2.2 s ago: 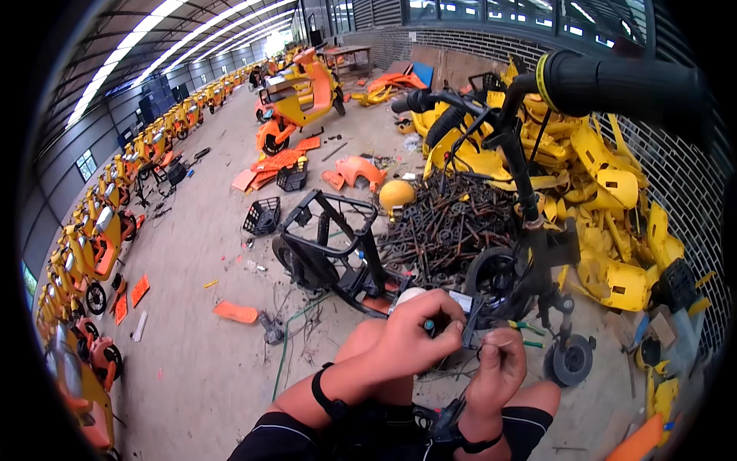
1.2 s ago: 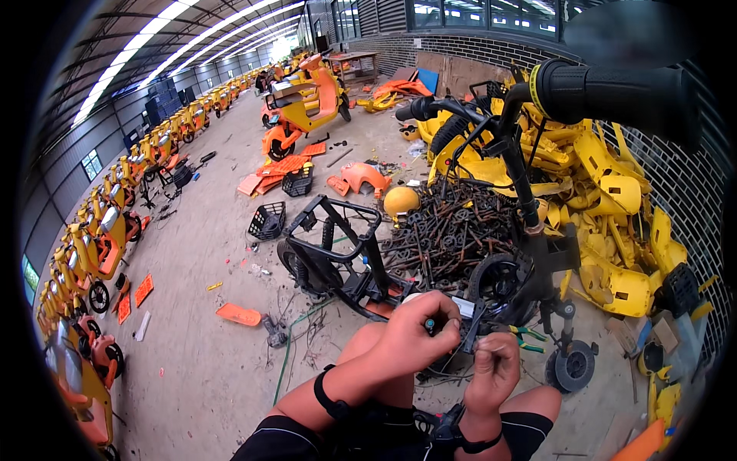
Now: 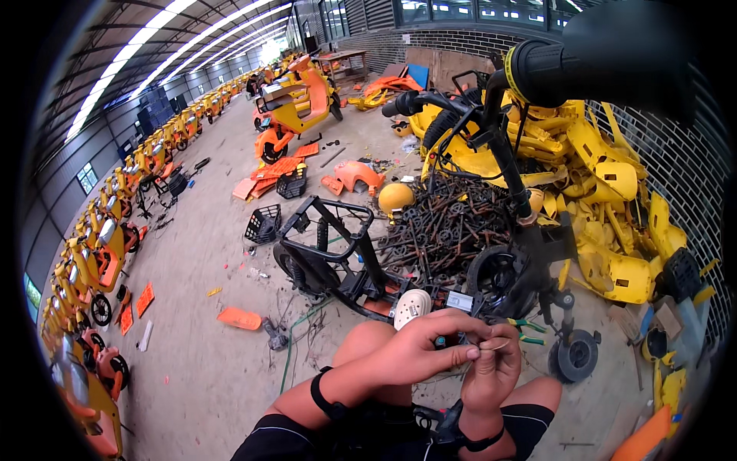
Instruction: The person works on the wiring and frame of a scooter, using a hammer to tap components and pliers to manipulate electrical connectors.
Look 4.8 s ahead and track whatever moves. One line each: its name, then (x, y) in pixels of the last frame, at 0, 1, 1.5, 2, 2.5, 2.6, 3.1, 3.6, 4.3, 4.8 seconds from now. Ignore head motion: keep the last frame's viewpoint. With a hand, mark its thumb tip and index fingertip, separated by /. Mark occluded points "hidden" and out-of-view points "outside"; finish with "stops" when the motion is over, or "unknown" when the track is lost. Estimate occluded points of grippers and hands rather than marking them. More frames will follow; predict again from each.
black cable with teal-tipped connector: (458, 343) (441, 347) (452, 359) (442, 349) (428, 338) (426, 337) (425, 330) (436, 329) stops
thin piece of wire: (492, 345) (476, 364) (482, 376) (484, 369) (447, 345) (450, 345) (458, 340) (473, 329) (455, 339) (468, 338)
left hand: (475, 353)/(485, 331) (458, 344)/(459, 350) (470, 353)/(471, 360) (459, 329)/(461, 339) (440, 313)/(448, 318) (438, 313)/(447, 318) (426, 302)/(437, 312) (441, 305)/(446, 294) (443, 314)/(446, 311) (444, 320)/(444, 316)
right hand: (484, 347)/(483, 346) (474, 372)/(476, 369) (490, 377)/(491, 376) (491, 364)/(488, 347) (444, 350)/(445, 343) (450, 350)/(449, 345) (463, 348)/(461, 344) (476, 343)/(474, 338) (458, 346)/(457, 339) (467, 341)/(478, 340)

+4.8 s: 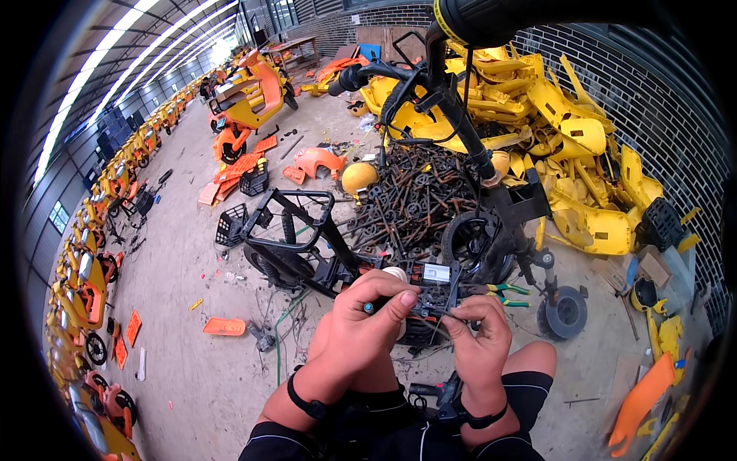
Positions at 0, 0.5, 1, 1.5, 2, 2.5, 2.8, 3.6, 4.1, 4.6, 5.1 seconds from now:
black cable with teal-tipped connector: (403, 313) (400, 312) (401, 314) (402, 314) (406, 314) (377, 310) (363, 306) (420, 314) (465, 323) (486, 289) (531, 264)
thin piece of wire: (443, 313) (434, 311) (440, 314) (440, 317) (448, 318) (480, 288) (500, 286) (511, 293) (552, 320) hidden hidden
green and yellow pliers: (504, 295) (504, 295) (504, 295) (504, 295) (504, 295) (504, 295) (504, 295) (504, 295) (504, 295) (504, 295) (522, 299)
left hand: (413, 299)/(413, 295) (408, 297)/(408, 292) (410, 299)/(410, 295) (411, 298)/(410, 295) (413, 295)/(413, 294) (385, 273)/(390, 275) (365, 265)/(377, 268) (424, 305)/(426, 276) (468, 323)/(484, 299) (494, 299)/(501, 293) (537, 271)/(541, 268)
right hand: (443, 317)/(455, 315) (441, 316)/(433, 316) (441, 319)/(442, 318) (432, 325)/(448, 319) (441, 325)/(462, 326) (474, 297)/(483, 294) (507, 289)/(501, 280) (514, 298)/(513, 290) (545, 323)/(553, 315) (542, 328)/(556, 319) (507, 320)/(515, 307)

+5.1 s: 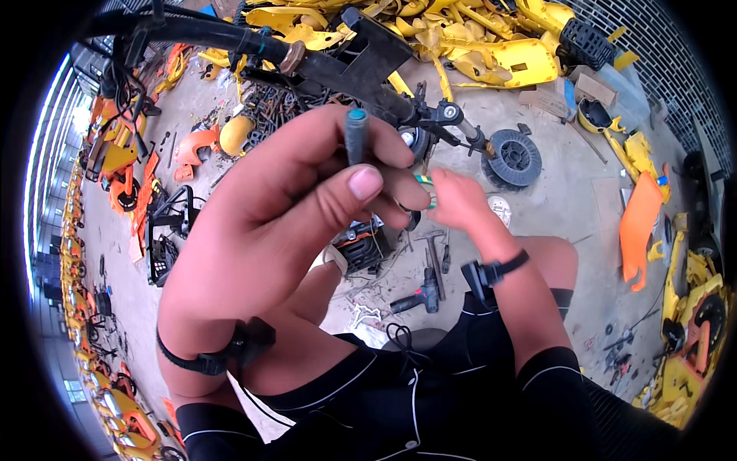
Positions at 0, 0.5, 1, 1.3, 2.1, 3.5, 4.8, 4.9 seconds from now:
black cable with teal-tipped connector: (359, 156) (299, 179) (279, 205) (264, 239) (288, 238) (387, 205) (373, 103) (347, 110)
green and yellow pliers: (426, 190) (376, 221) (370, 223) stops
claw hammer: (434, 256) (434, 256) (434, 256) (434, 256) (431, 260) (441, 233) (487, 190) (489, 203)
left hand: (371, 167)/(397, 150) (293, 171)/(306, 156) (245, 181)/(249, 170) (238, 194)/(241, 189) (263, 191)/(264, 193) (392, 160)/(394, 148) (375, 115)/(393, 104) (349, 119)/(370, 106)
right hand: (441, 205)/(442, 185) (369, 245)/(384, 240) (380, 246)/(393, 241) (436, 279)/(440, 281) (436, 284)/(442, 286) (441, 225)/(440, 225) (462, 233)/(468, 246) (455, 226)/(466, 237)

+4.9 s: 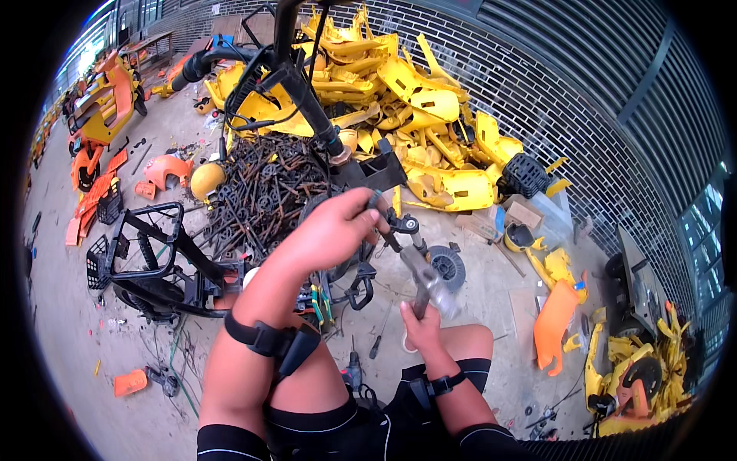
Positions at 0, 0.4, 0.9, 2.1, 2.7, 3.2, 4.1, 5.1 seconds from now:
black cable with teal-tipped connector: (373, 207) (361, 208) (373, 244) (347, 276) (341, 278) (346, 282) (342, 283) (346, 275)
claw hammer: (424, 290) (409, 313) (408, 267) (389, 287) (396, 280) (441, 270) (391, 282) (406, 281)
left hand: (376, 213)/(384, 209) (364, 211)/(374, 206) (380, 236)/(373, 240) (357, 274)/(351, 268) (348, 276)/(345, 275) (352, 279)/(349, 279) stops
right hand: (399, 304)/(405, 314) (390, 309)/(398, 316) (403, 292)/(406, 302) (391, 313)/(402, 320) (401, 306)/(406, 315) (417, 303)/(424, 299) (393, 308)/(403, 313) (402, 307)/(410, 308)

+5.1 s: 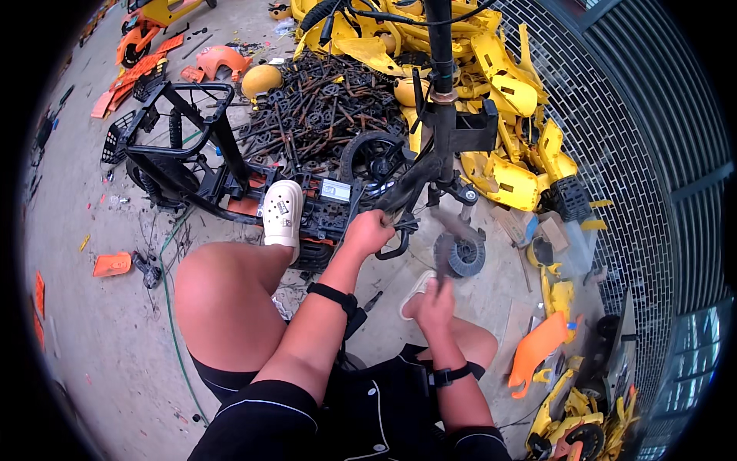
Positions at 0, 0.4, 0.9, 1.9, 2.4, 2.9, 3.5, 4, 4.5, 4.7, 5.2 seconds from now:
claw hammer: (444, 251) (428, 243) (435, 253) (545, 257) (449, 242) (536, 224) (441, 248) (512, 254) (477, 236) (567, 238) (454, 243)
right hand: (433, 277)/(438, 280) (424, 273)/(427, 284) (434, 280)/(438, 284) (509, 276)/(496, 277) (439, 271)/(441, 278) (507, 256)/(497, 264) (434, 276)/(437, 284) (472, 272)/(473, 272) (467, 270)/(463, 278) (540, 259)/(525, 267) (441, 272)/(443, 282)

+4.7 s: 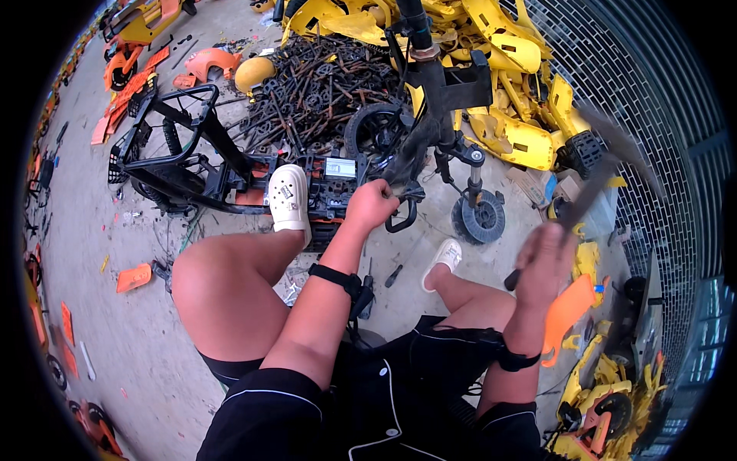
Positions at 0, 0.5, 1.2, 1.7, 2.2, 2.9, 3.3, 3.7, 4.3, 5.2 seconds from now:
black cable with teal-tipped connector: (388, 191) (388, 190) (392, 190) (396, 192) (396, 188) (399, 189) (400, 189) (399, 188) (403, 189) (406, 190)
claw hammer: (585, 198) (465, 211) (447, 220) (461, 213) (440, 214) (470, 209) (442, 213) (535, 205) (446, 211) (445, 216)
left hand: (393, 202)/(386, 199) (393, 202)/(385, 200) (397, 202)/(388, 199) (402, 198)/(399, 194) (403, 197)/(399, 194) (404, 198)/(402, 197) stops
right hand: (555, 223)/(541, 232) (454, 242)/(458, 253) (445, 247)/(456, 250) (452, 245)/(455, 252) (434, 244)/(443, 253) (453, 237)/(460, 241) (436, 242)/(445, 252) (485, 233)/(483, 242) (439, 241)/(446, 253) (442, 244)/(453, 251)

